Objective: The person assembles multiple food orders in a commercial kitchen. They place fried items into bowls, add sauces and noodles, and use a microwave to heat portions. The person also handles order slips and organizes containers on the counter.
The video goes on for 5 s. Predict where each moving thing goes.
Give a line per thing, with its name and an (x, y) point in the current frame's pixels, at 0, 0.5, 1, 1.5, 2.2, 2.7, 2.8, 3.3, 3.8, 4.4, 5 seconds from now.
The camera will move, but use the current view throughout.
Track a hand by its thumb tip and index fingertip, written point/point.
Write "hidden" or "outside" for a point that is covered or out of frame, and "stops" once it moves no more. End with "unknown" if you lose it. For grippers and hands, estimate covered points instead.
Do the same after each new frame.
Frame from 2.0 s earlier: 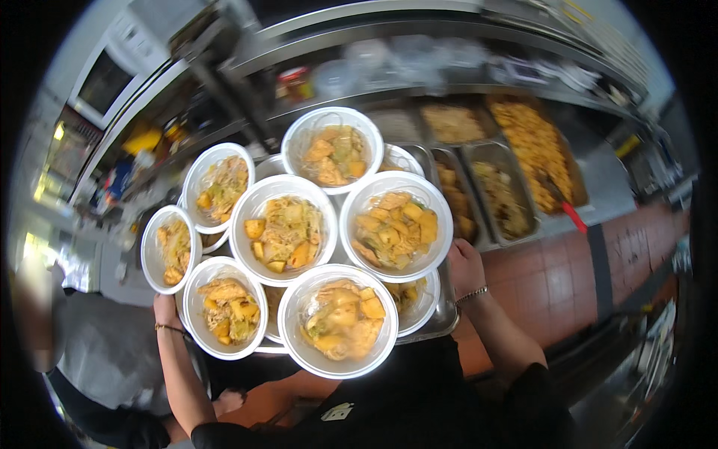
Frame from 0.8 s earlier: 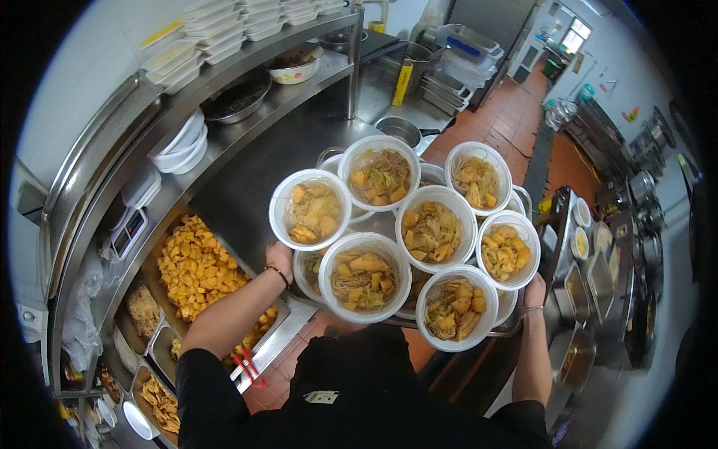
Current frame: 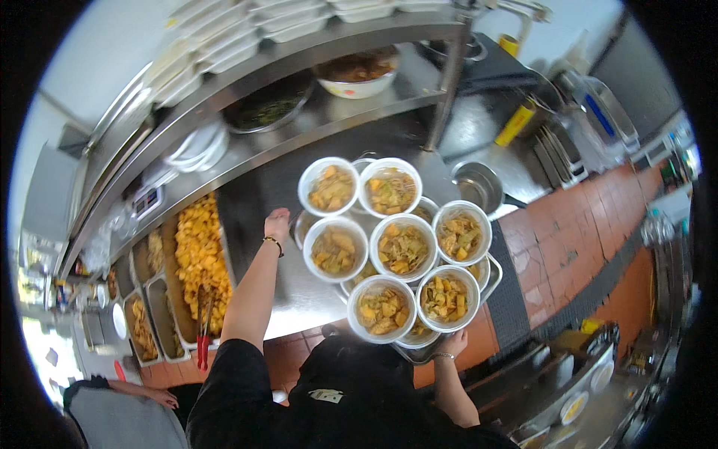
steel tray stacked with white food bowls: (395, 253) (341, 230) (341, 230) (341, 230) (341, 230) (341, 230) (341, 230) (341, 230) (341, 230) (349, 231) (363, 283)
perforated steel tray: (107, 140) (107, 140) (110, 172) (137, 303) (231, 374) (162, 332) (157, 326) (155, 293) (170, 270) stops
left hand: (285, 213)/(288, 209) (72, 206)/(84, 212) (76, 239)/(79, 237) (116, 388)/(118, 383) (214, 421)/(215, 419) (155, 376)/(156, 379) (149, 368)/(151, 370) (150, 341)/(154, 340) (173, 329)/(172, 320) (295, 285)/(301, 282) (328, 343)/(334, 339)
right hand: (462, 326)/(454, 330) (375, 320)/(382, 313) (378, 339)/(376, 339) (363, 327)/(372, 341) (314, 370)/(307, 355) (143, 421)/(130, 424) (121, 426)/(112, 426) (91, 373)/(88, 366) (365, 236)/(369, 230) (438, 225)/(426, 224) (459, 260)/(446, 257)

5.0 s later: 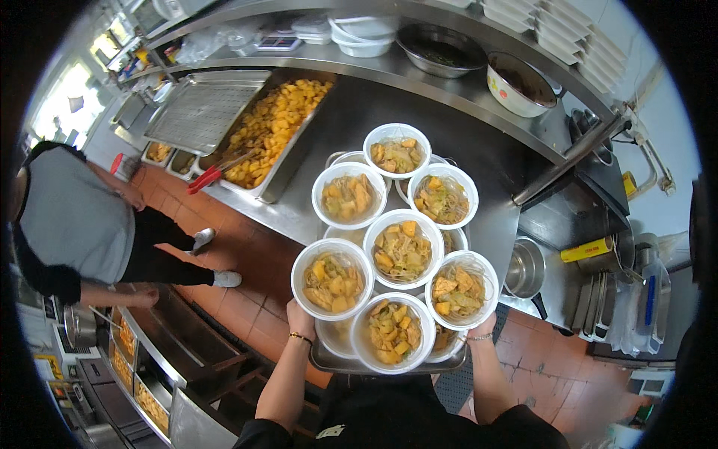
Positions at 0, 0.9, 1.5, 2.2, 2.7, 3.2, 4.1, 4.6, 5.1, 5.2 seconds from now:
steel tray stacked with white food bowls: (393, 258) (252, 133) (250, 43) (265, 31) (259, 29) (270, 31) (273, 26) (263, 6) outside outside
left hand: (309, 294)/(317, 295) (131, 213)/(141, 208) (154, 87)/(160, 86) (170, 61)/(173, 61) (177, 56)/(184, 52) (178, 57)/(179, 57) (169, 62)/(175, 66) (168, 37)/(192, 48) outside/(280, 10) (270, 1)/(286, 6)
right hand: (487, 303)/(477, 292) (404, 68)/(378, 81) outside outside outside outside outside outside outside outside

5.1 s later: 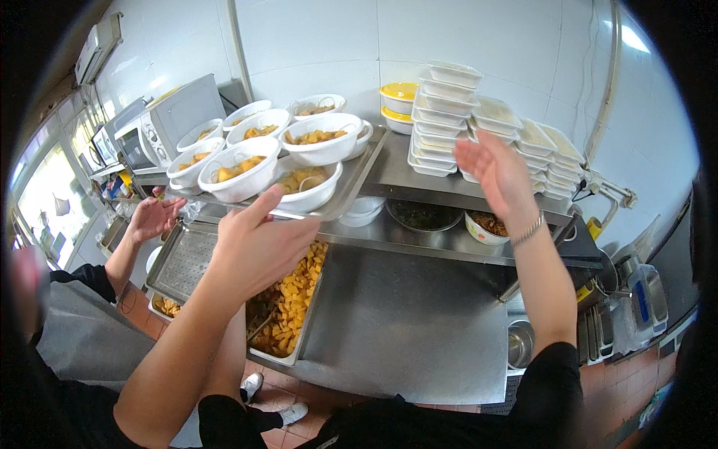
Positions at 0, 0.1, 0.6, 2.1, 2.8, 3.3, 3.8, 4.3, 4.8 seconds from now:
steel tray stacked with white food bowls: (275, 157) (274, 153) (268, 142) stops
perforated steel tray: (185, 258) (185, 258) (185, 258) (166, 286) (155, 291) (108, 265) (112, 281) (118, 291) (131, 290)
left hand: (261, 202)/(290, 218) (270, 196)/(290, 205) (294, 175)/(294, 178) (202, 378)/(210, 388) (140, 323)/(147, 323) (136, 313)/(140, 312) (129, 316)/(130, 316) (130, 320)/(132, 320) (145, 312)/(148, 311)
right hand: (484, 136)/(471, 137) (480, 181)/(471, 186) (422, 331)/(420, 344) (257, 307)/(259, 305) (220, 331)/(222, 328) (193, 330)/(197, 327) (176, 353)/(181, 349) (171, 361)/(177, 358) (185, 393)/(186, 394)

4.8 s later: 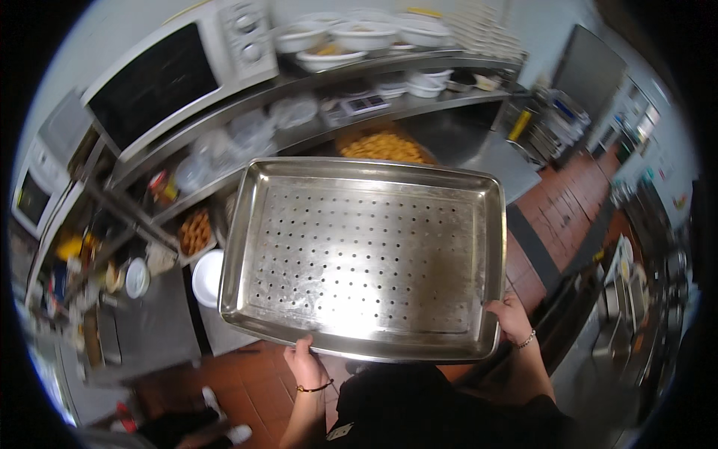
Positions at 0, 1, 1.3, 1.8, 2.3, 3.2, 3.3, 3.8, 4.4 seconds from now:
perforated steel tray: (361, 258) (515, 206) (489, 181) (463, 168) (444, 175) stops
paper order slip: hidden hidden hidden (94, 208) (94, 208) (69, 340) (61, 338) (59, 331) (55, 322)
left hand: (308, 334)/(308, 329) (392, 266)/(389, 273) (307, 309)/(314, 323) (325, 409)/(326, 416) (191, 415)/(193, 415) (59, 333)/(62, 324) (52, 332)/(53, 324) (43, 323)/(43, 316) unknown
right hand: (488, 304)/(485, 309) (543, 253)/(540, 254) (528, 225)/(520, 229) (388, 341)/(398, 342) (111, 275)/(115, 269) (72, 338)/(73, 334) (60, 319)/(62, 313) (53, 289)/(54, 290) (62, 285)/(65, 280)

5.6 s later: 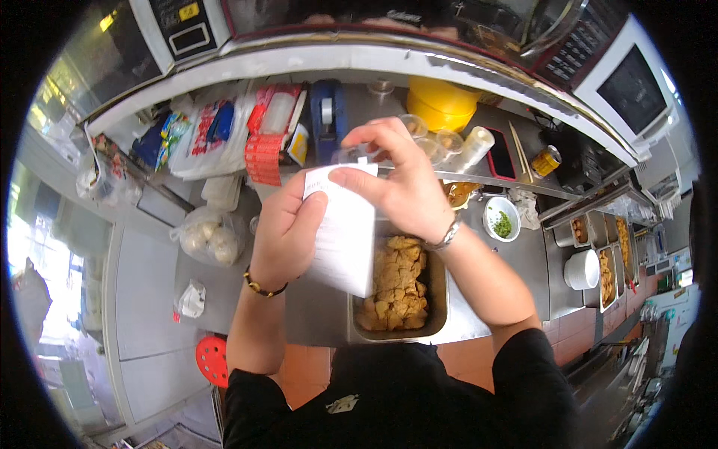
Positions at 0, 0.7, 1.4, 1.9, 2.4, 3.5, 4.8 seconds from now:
paper order slip: (342, 228) (338, 91) stops
steel pan of pale chicken pieces: (398, 286) (398, 286) (510, 321) (588, 302) (608, 290) (600, 279) (606, 280)
steel pan of golden fried pieces: (607, 277) (607, 277) (607, 277) (607, 277) (602, 271) (613, 399) hidden
left hand: (320, 196)/(336, 181) (318, 204)/(313, 211) (481, 316)/(483, 312) (570, 300)/(571, 296) (596, 307)/(595, 299) (588, 269)/(585, 270) (525, 391)/(517, 389)
right hand: (349, 178)/(360, 149) (439, 336)/(433, 334) (513, 362)/(509, 360) (593, 341)/(589, 338) (599, 293)/(599, 293) (596, 417)/(596, 418) (581, 339)/(581, 341)

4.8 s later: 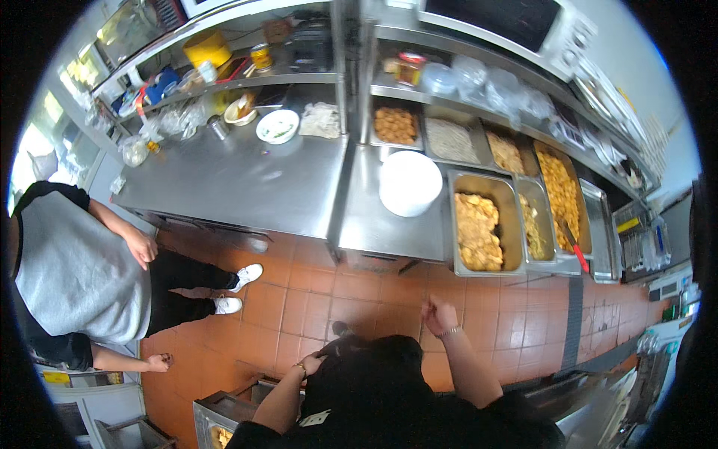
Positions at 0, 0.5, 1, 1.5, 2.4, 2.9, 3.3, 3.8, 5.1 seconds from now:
white bowl with yellow lid: hidden hidden hidden hidden (636, 97) (625, 96) (617, 91) (652, 87) (374, 409)
left hand: (330, 357)/(329, 354) (257, 305)/(262, 309) (178, 231)/(194, 233) (249, 228)/(254, 235) (494, 199)/(490, 184) (556, 205)/(550, 198) (578, 227)/(575, 227) (597, 229)/(595, 228) (346, 402)/(350, 388)
right hand: (425, 306)/(426, 311) (337, 222)/(334, 229) (297, 236)/(296, 243) (331, 375)/(329, 376) (549, 272)/(543, 271) (631, 95)/(629, 95) (626, 91)/(624, 93) (666, 106)/(665, 105) (356, 393)/(356, 384)

